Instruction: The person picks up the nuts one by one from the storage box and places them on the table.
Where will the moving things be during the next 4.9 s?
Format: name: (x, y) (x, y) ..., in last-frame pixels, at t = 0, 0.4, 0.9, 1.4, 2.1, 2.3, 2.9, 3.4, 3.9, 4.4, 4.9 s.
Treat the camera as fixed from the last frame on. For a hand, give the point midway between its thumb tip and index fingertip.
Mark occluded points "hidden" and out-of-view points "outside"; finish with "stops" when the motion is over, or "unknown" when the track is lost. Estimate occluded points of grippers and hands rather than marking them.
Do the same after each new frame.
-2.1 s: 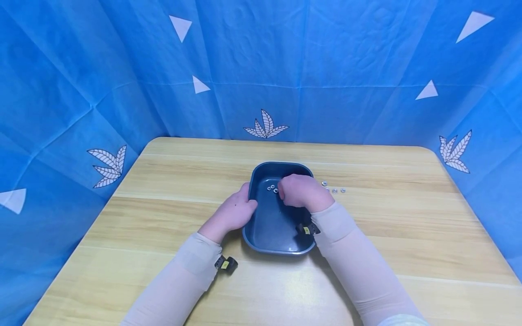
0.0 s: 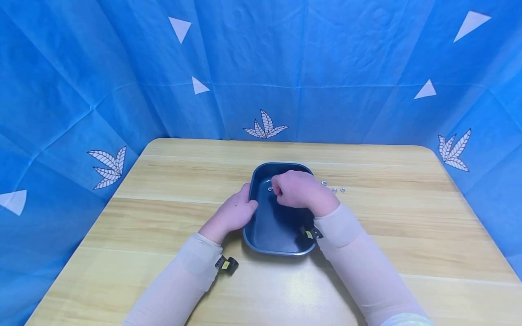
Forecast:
small silver hex nut: hidden hidden (288, 186) (302, 177) (325, 168) (330, 168) (332, 175) (330, 181) stops
right hand: (278, 195) (279, 194) (288, 186) (302, 176) (325, 166) (330, 166) (332, 176) (331, 183) stops

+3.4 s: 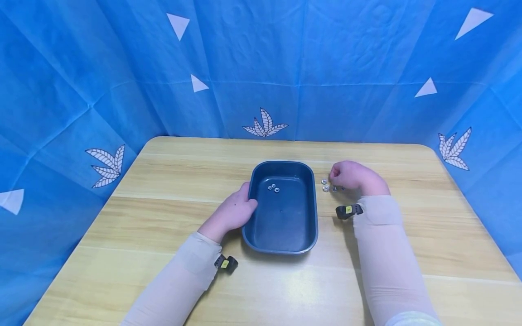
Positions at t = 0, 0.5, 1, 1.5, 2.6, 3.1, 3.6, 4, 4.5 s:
right hand: (331, 181) (330, 182) (328, 180) (330, 179) (320, 167) (311, 165) (288, 170) (273, 174) (269, 184)

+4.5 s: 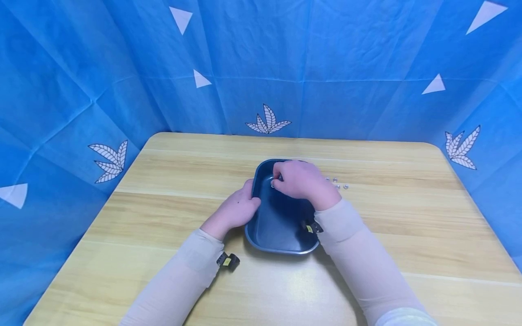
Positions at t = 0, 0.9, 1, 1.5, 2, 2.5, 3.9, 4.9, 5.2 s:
right hand: (271, 181) (276, 192) (275, 192) (275, 192) (277, 193) (278, 196) (285, 199) stops

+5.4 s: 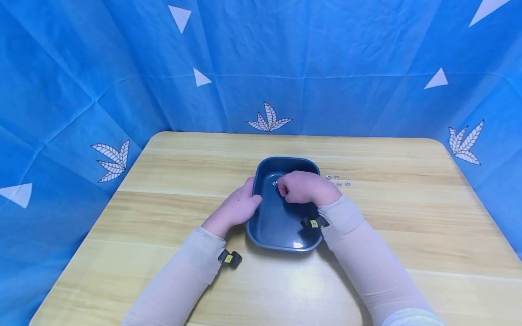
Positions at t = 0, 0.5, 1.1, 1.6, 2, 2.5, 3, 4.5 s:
small silver hex nut: hidden hidden hidden hidden (290, 175) (315, 163) (336, 158) (343, 176)
right hand: (284, 196) (283, 195) (280, 190) (283, 185) (291, 175) (316, 162) (338, 157) (342, 174)

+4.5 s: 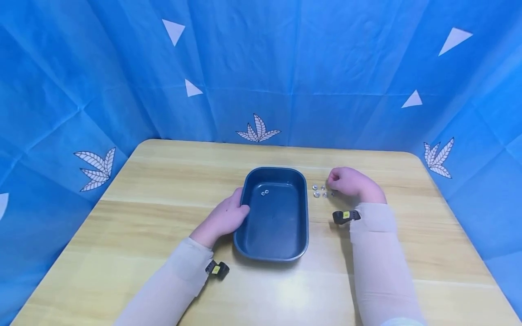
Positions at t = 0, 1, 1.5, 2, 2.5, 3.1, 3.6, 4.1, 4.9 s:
right hand: (328, 186) (325, 187) (326, 185) (319, 178) (299, 177) (269, 175) (257, 180) (257, 191) (263, 195)

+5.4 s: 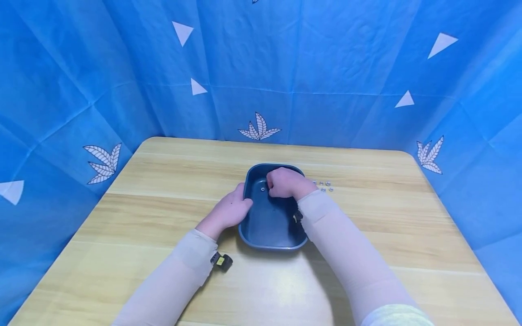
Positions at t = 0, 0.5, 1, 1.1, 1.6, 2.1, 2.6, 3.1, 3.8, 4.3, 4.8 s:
small silver hex nut: hidden hidden hidden hidden (266, 189) (265, 183) (267, 175) (272, 172) (291, 169) (309, 171) (334, 171)
right hand: (269, 191) (268, 190) (268, 189) (268, 189) (266, 188) (265, 183) (267, 175) (271, 172) (291, 169) (310, 170) (333, 170)

